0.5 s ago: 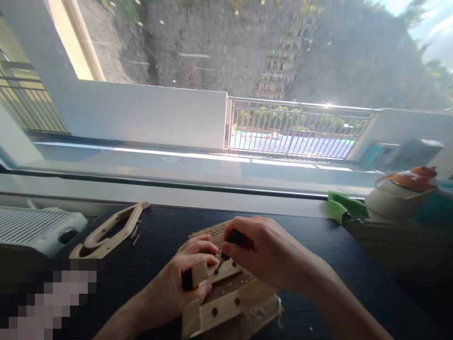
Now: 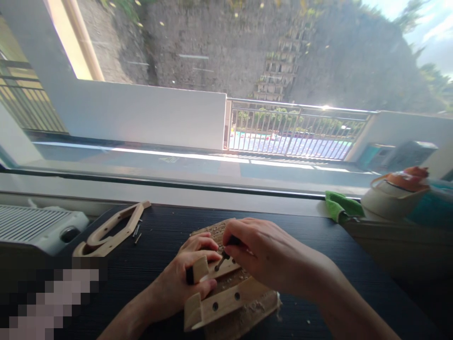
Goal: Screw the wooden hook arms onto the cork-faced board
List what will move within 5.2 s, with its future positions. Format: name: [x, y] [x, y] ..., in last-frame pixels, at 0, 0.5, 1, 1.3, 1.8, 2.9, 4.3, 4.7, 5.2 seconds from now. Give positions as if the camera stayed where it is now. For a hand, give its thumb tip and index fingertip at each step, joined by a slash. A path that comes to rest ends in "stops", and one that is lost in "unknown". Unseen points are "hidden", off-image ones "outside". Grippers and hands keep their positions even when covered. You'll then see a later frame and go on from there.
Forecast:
stubby black-handled screwdriver: [228, 249] [215, 257] [212, 261] [215, 256] [215, 264] [226, 237] [222, 247] [219, 251] [221, 244]
left hand: [211, 281]/[220, 261] [214, 275]/[220, 268] [213, 273]/[217, 263] stops
right hand: [229, 246]/[228, 250] [212, 246]/[217, 251] [211, 249]/[216, 252] [208, 230]/[218, 234] [211, 249]/[222, 256] [215, 241]/[226, 240] [215, 239]/[227, 240] [221, 248]/[224, 256] [214, 249]/[223, 246]

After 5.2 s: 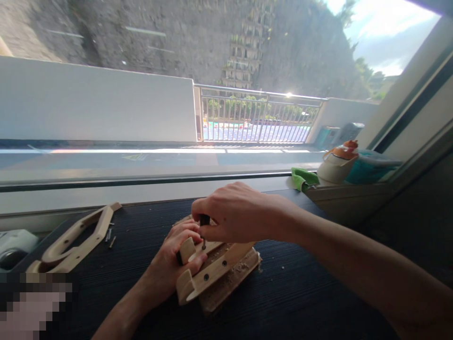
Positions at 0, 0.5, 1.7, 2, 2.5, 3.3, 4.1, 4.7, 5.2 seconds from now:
stubby black-handled screwdriver: [205, 225] [205, 226] [212, 216] [207, 219] [205, 222] [203, 225] [200, 229] [200, 231] [191, 246]
right hand: [198, 230]/[207, 227] [198, 221]/[213, 224] [204, 216]/[210, 216] [199, 221]/[204, 220] [197, 224]/[203, 223] [199, 230]/[201, 228] [204, 226]/[204, 231] [195, 234]/[194, 228] [179, 237]/[191, 230]

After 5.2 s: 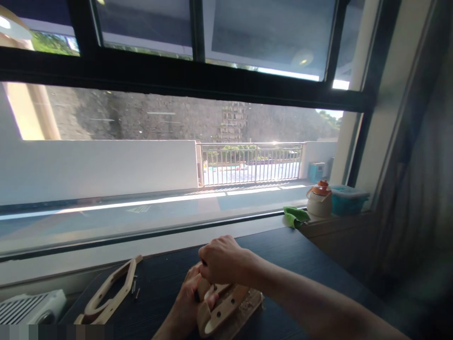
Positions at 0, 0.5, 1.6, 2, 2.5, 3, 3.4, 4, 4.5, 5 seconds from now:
stubby black-handled screwdriver: [210, 278] [215, 280] [218, 264] [217, 267] [216, 279] [217, 265] stops
right hand: [202, 269]/[208, 266] [209, 268]/[214, 269] [216, 271]/[217, 268] [212, 264]/[217, 265] [216, 272]/[217, 272] [210, 266]/[215, 258] [214, 263]/[217, 266] [217, 269]/[217, 272] [213, 268]/[222, 265] [212, 264]/[217, 267]

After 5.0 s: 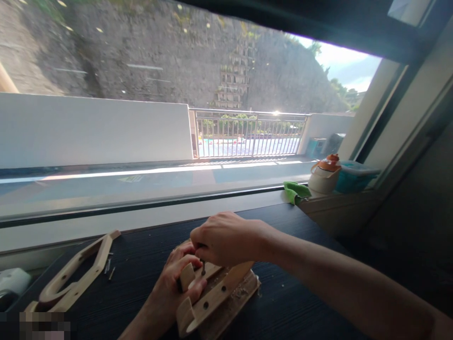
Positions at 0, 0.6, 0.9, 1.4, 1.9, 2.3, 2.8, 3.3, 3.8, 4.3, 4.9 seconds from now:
stubby black-handled screwdriver: [202, 257] [201, 261] [201, 262] [222, 236] [222, 240] [218, 247] [218, 253] [220, 250] [221, 248] [222, 258] [221, 251]
cork-faced board with wooden hook arms: [214, 286] [213, 288] [213, 287] [214, 283] [214, 282] [214, 282] [214, 279] [213, 277] stops
right hand: [196, 253]/[204, 254] [199, 257]/[208, 257] [193, 243]/[203, 248] [215, 234]/[219, 232] [217, 241]/[219, 240] [208, 237]/[214, 236] [212, 247]/[219, 248] [216, 246]/[218, 242] [218, 246]/[219, 247] [216, 254]/[213, 249] [214, 237]/[220, 233]

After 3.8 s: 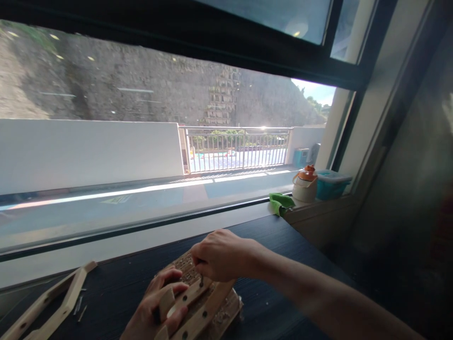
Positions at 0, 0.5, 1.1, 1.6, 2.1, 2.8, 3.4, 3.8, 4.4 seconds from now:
stubby black-handled screwdriver: [201, 269] [201, 280] [201, 273] [200, 272] [200, 270] [201, 274] [199, 270] [201, 271] [201, 275]
right hand: [197, 268]/[199, 269] [193, 277]/[192, 272] [193, 258]/[200, 253] [189, 260]/[197, 259] [198, 268]/[200, 271] [194, 262]/[203, 260] [190, 254]/[199, 254] [201, 269]/[207, 270] [201, 269]/[209, 265]

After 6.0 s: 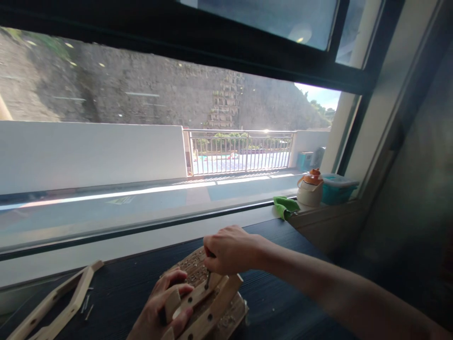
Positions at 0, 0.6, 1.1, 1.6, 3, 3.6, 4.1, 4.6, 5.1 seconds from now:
stubby black-handled screwdriver: [210, 264] [206, 277] [207, 273] [206, 269] [210, 283] [211, 287] [213, 286] [212, 289] [217, 276]
right hand: [207, 263]/[211, 257] [202, 266]/[213, 266] [208, 273]/[207, 269] [201, 262]/[207, 259] [215, 281]/[217, 287] [213, 288]/[217, 282] [209, 279]/[218, 280] [223, 286]/[224, 292] [216, 274]/[222, 274]

